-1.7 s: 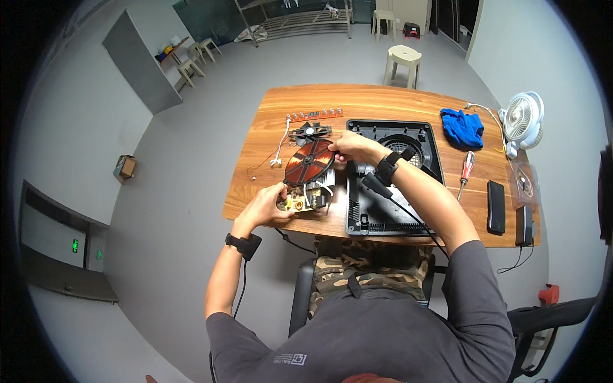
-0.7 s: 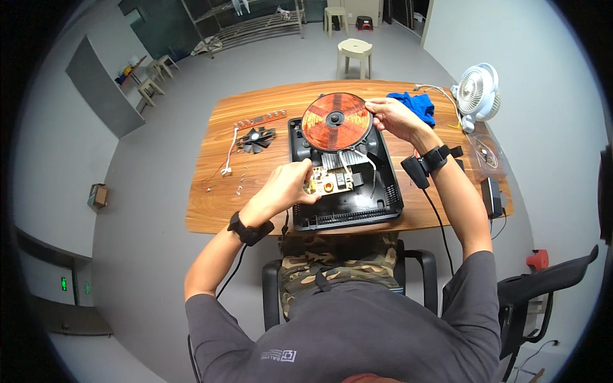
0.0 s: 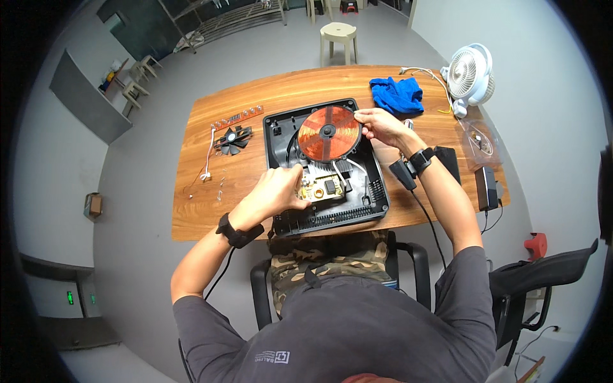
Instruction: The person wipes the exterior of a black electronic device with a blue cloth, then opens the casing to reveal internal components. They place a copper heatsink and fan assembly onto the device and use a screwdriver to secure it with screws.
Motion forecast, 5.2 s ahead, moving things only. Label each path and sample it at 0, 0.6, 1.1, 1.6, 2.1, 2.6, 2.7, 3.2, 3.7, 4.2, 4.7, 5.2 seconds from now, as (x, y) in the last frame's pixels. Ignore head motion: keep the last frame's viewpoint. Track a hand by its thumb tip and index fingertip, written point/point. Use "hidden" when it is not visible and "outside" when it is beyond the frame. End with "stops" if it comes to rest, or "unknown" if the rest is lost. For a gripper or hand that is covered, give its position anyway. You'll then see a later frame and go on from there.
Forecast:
circuit board: (322, 187) (331, 188) (340, 184) (329, 185) (334, 186) (333, 189) (336, 192) (334, 191) (327, 192) (315, 195) stops
left hand: (306, 201)/(294, 182) (322, 208)/(306, 188) (331, 203)/(314, 184) (319, 201)/(305, 183) (320, 202)/(306, 187) (320, 204)/(310, 188) (320, 205)/(312, 188) (308, 192)/(308, 185) (294, 209)/(293, 190) (302, 222)/(291, 213) (301, 221)/(293, 211) (296, 207)/(290, 192)
right hand: (354, 115)/(353, 122) (351, 111)/(348, 118) (358, 109)/(352, 116) (355, 114)/(351, 120) (354, 123)/(348, 126) (353, 122)/(347, 125) (353, 124)/(348, 125) (349, 129)/(351, 126) (342, 154)/(336, 135) (332, 206)/(309, 180) (333, 203)/(315, 180) (336, 201)/(316, 177)

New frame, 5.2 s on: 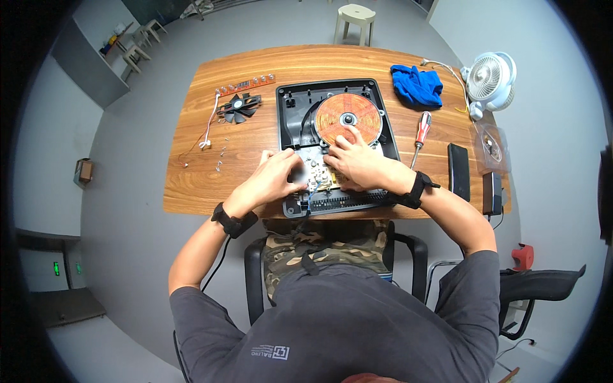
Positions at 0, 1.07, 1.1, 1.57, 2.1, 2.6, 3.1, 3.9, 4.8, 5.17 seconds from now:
red-handled screwdriver: (421, 135) (421, 135) (421, 135) (421, 135) (421, 135) (426, 148) (429, 150) (374, 101) (337, 120) (341, 123)
small metal screw: hidden hidden hidden hidden hidden hidden hidden (285, 139) (303, 145) (305, 146)
left hand: (303, 186)/(298, 169) (305, 187)/(304, 162) (305, 187)/(304, 162) (304, 188)/(302, 162) (246, 147)/(245, 143) (222, 147)/(222, 142) (222, 146)/(223, 142) (280, 141)/(281, 138) (300, 151)/(302, 143) (301, 151)/(304, 142)
right hand: (345, 185)/(327, 156) (340, 187)/(323, 157) (340, 187)/(323, 157) (348, 151)/(345, 131) (414, 115)/(429, 108) (423, 121)/(436, 114) (422, 125)/(434, 118) (371, 74)/(388, 62) (335, 106)/(350, 84) (337, 108)/(351, 87)

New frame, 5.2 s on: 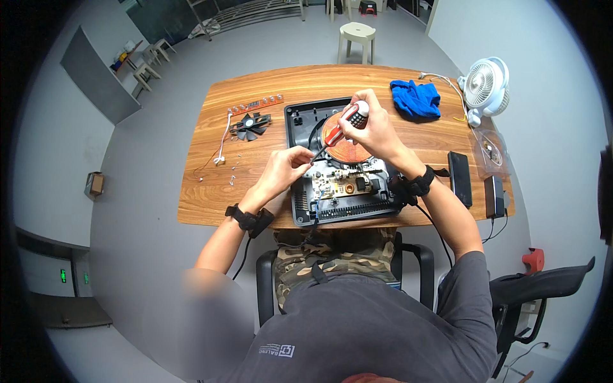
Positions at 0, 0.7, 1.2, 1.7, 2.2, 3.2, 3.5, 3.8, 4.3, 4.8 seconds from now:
red-handled screwdriver: (338, 132) (329, 140) (304, 145) (300, 145) (297, 147) (293, 153) (292, 157) stops
small metal screw: (312, 161) (318, 166) (309, 173) (308, 173) hidden hidden hidden hidden hidden hidden
left hand: (309, 165)/(311, 157) (313, 206)/(311, 172) (315, 205)/(312, 174) (315, 204)/(314, 174) (316, 203)/(313, 173) stops
right hand: (340, 123)/(352, 104) (338, 137)/(349, 112) (319, 150)/(324, 123) (315, 154)/(318, 128) (313, 157)/(314, 132) (299, 146)/(319, 134) (295, 149)/(308, 137) (293, 146)/(313, 138) (294, 148)/(315, 137) (299, 146)/(316, 135)

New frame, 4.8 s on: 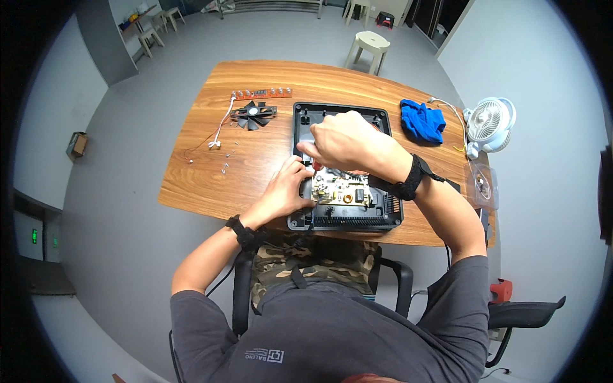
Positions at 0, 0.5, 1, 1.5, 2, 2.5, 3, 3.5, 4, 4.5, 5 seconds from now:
right hand: (310, 148)/(328, 140) (311, 152)/(326, 140) (307, 151)/(322, 141) (308, 153)/(323, 141) (308, 146)/(319, 139) (310, 149)/(321, 140) (316, 152)/(316, 136) (317, 158)/(312, 140) (314, 155)/(316, 130) (314, 155)/(315, 143) (312, 157)/(322, 142)

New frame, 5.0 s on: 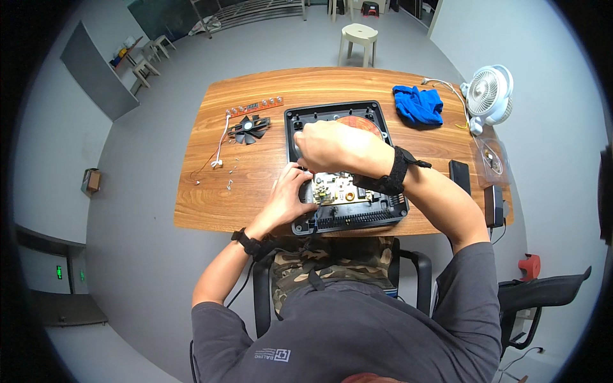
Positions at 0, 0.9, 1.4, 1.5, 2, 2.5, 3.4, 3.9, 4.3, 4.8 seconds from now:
red-handled screwdriver: hidden hidden hidden hidden hidden hidden hidden (314, 172) (314, 146) (317, 149)
left hand: (314, 206)/(311, 178) (315, 207)/(313, 178) (305, 198)/(304, 174) (293, 189)/(292, 169) (227, 166)/(225, 161) (236, 167)/(234, 163) (238, 157)/(237, 156) (291, 173)/(292, 170) (298, 172)/(300, 170) (299, 172)/(297, 165)
right hand: (304, 162)/(312, 145) (315, 157)/(318, 156) (302, 163)/(311, 157) (305, 162)/(313, 156) (307, 157)/(315, 157) (312, 160)/(313, 158) (309, 159)/(313, 157) (312, 164)/(320, 153) (318, 146)/(324, 136) (321, 149)/(327, 137)

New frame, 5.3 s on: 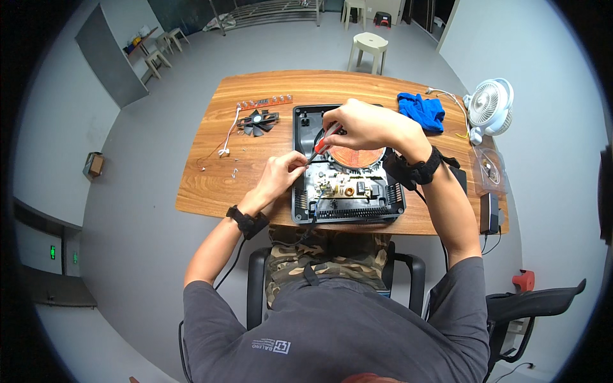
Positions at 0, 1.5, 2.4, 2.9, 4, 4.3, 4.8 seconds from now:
red-handled screwdriver: (324, 143) (328, 141) (328, 142) (329, 144) (338, 156) (330, 164) (323, 169)
small metal screw: (307, 164) (308, 163) (310, 164) (311, 168) (320, 179) (313, 187) (310, 191)
left hand: (304, 168)/(304, 162) (306, 168)/(307, 159) (307, 169)/(308, 161) (308, 172)/(309, 163) (312, 202)/(322, 172) stops
right hand: (328, 143)/(334, 132) (333, 140)/(339, 130) (333, 141)/(339, 131) (333, 143)/(340, 132) (341, 156)/(346, 142) (336, 164)/(340, 149) (327, 172)/(331, 160)

